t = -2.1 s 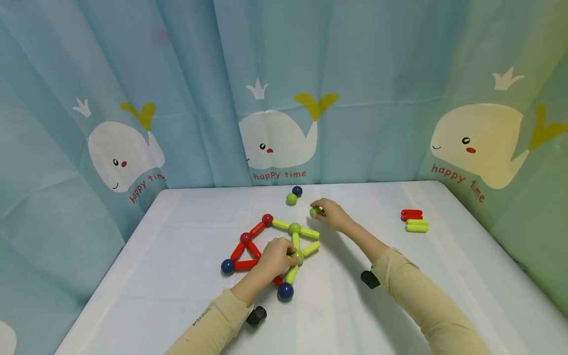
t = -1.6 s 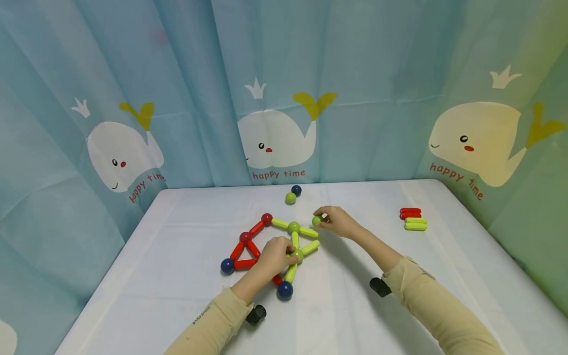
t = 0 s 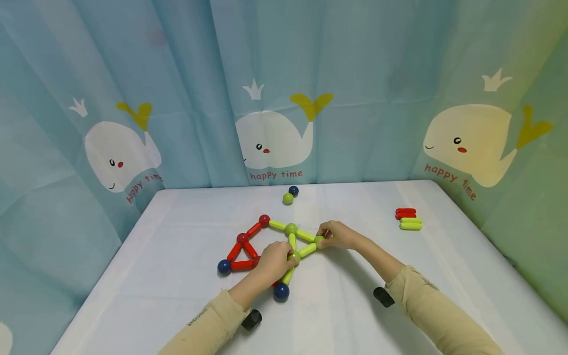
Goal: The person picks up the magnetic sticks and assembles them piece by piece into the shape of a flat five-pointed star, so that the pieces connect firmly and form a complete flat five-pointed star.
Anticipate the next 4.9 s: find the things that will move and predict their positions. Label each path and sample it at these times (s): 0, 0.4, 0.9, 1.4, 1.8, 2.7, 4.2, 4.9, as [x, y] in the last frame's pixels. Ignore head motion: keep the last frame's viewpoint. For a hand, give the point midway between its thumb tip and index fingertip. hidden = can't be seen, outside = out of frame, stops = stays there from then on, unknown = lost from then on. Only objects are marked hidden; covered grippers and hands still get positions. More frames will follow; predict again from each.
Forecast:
green magnetic ball: [319, 241] [323, 250] [327, 264] [323, 281] [312, 291] [290, 296] stops
green magnetic stick: [411, 227] [411, 227] [411, 227] [411, 227] [410, 227] [408, 227] [355, 235] [309, 252]
left hand: [305, 261] [307, 274] [305, 276] [295, 279] [286, 279] [272, 274] [308, 260] [307, 260]
right hand: [328, 243] [331, 255] [336, 267] [364, 246] [397, 229] [422, 230] [365, 237] [321, 253]

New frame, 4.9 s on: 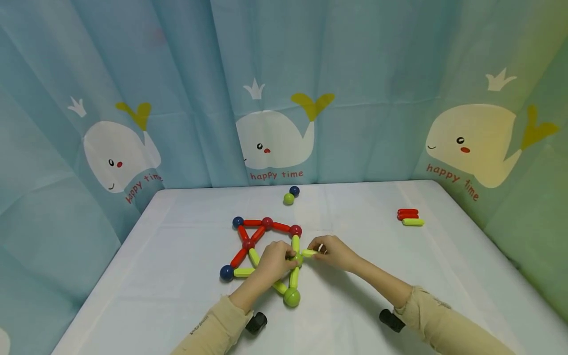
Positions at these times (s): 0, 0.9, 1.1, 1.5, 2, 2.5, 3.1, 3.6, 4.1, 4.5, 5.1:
green magnetic stick: [413, 222] [413, 222] [413, 222] [413, 222] [411, 222] [409, 222] [394, 227] [359, 226] [332, 227] [315, 232] [307, 237]
right hand: [323, 255] [323, 259] [326, 258] [355, 245] [409, 228] [428, 226] [409, 229] [373, 228] [345, 229] [328, 234] [319, 237]

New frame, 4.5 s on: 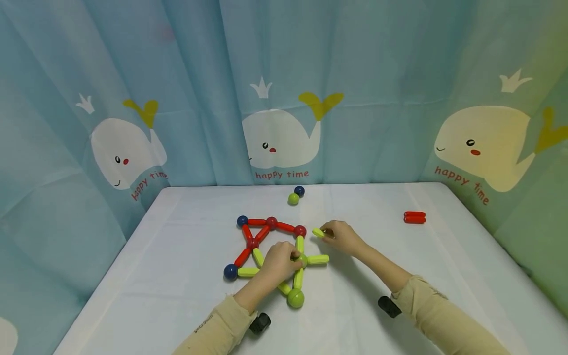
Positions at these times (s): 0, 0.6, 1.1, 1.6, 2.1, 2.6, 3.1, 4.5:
green magnetic ball: [294, 199] [294, 199] [294, 199] [294, 199] [294, 199] [294, 199] [294, 199] [310, 209]
right hand: [333, 235] [323, 238] [323, 240] [324, 239] [321, 230] [312, 203] [302, 202] [319, 212]

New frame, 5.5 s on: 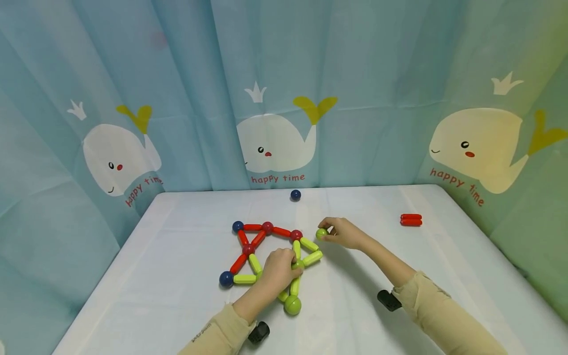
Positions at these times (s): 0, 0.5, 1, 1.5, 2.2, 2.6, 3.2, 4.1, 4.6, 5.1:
green magnetic ball: [292, 306] [292, 306] [290, 308] [290, 308] [292, 308] [292, 310] [274, 313] [241, 313] [230, 304] [229, 301]
green magnetic ball: [321, 234] [327, 250] [327, 254] [327, 257] [327, 251] [329, 255] [331, 275] [311, 305] [300, 311] [298, 310]
green magnetic stick: [312, 257] [312, 257] [312, 257] [312, 257] [313, 259] [315, 262] [313, 275] [293, 296] [282, 299] [284, 300]
green magnetic stick: [309, 245] [309, 245] [309, 245] [310, 246] [312, 245] [315, 247] [318, 260] [307, 284] [300, 289] [299, 289]
left hand: [309, 270] [308, 271] [308, 272] [307, 273] [311, 277] [311, 280] [306, 285] [279, 293] [270, 288] [284, 284]
right hand: [331, 234] [335, 250] [332, 250] [326, 249] [333, 252] [335, 256] [340, 267] [418, 228] [424, 227] [422, 227]

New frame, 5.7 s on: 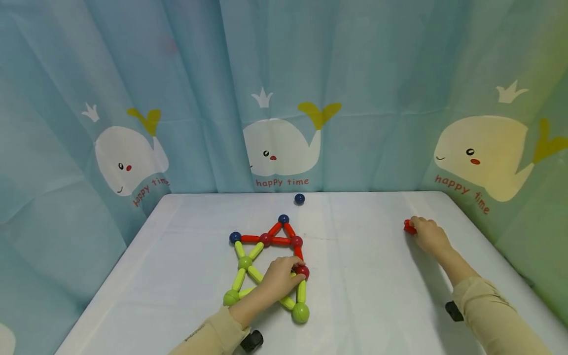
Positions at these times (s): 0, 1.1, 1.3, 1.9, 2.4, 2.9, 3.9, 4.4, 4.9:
red magnetic stick: [411, 231] [380, 232] [367, 234] [336, 238] [315, 239] stops
right hand: [427, 232] [392, 236] [381, 237] [348, 240] [328, 241] [323, 241] [326, 241] [336, 239] [382, 229]

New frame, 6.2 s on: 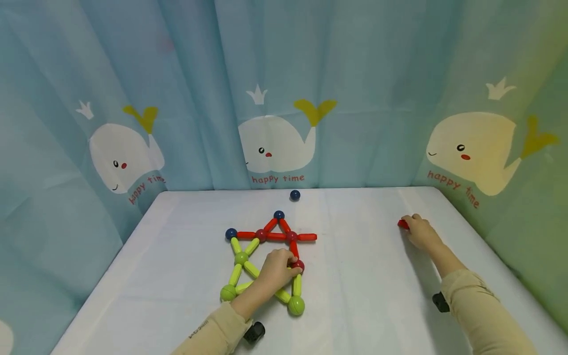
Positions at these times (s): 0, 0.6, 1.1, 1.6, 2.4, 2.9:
red magnetic stick: [405, 225] [360, 226] [330, 244] [319, 257] [312, 259] [310, 256]
right hand: [416, 226] [369, 228] [339, 247] [330, 258] [325, 257] [319, 238]

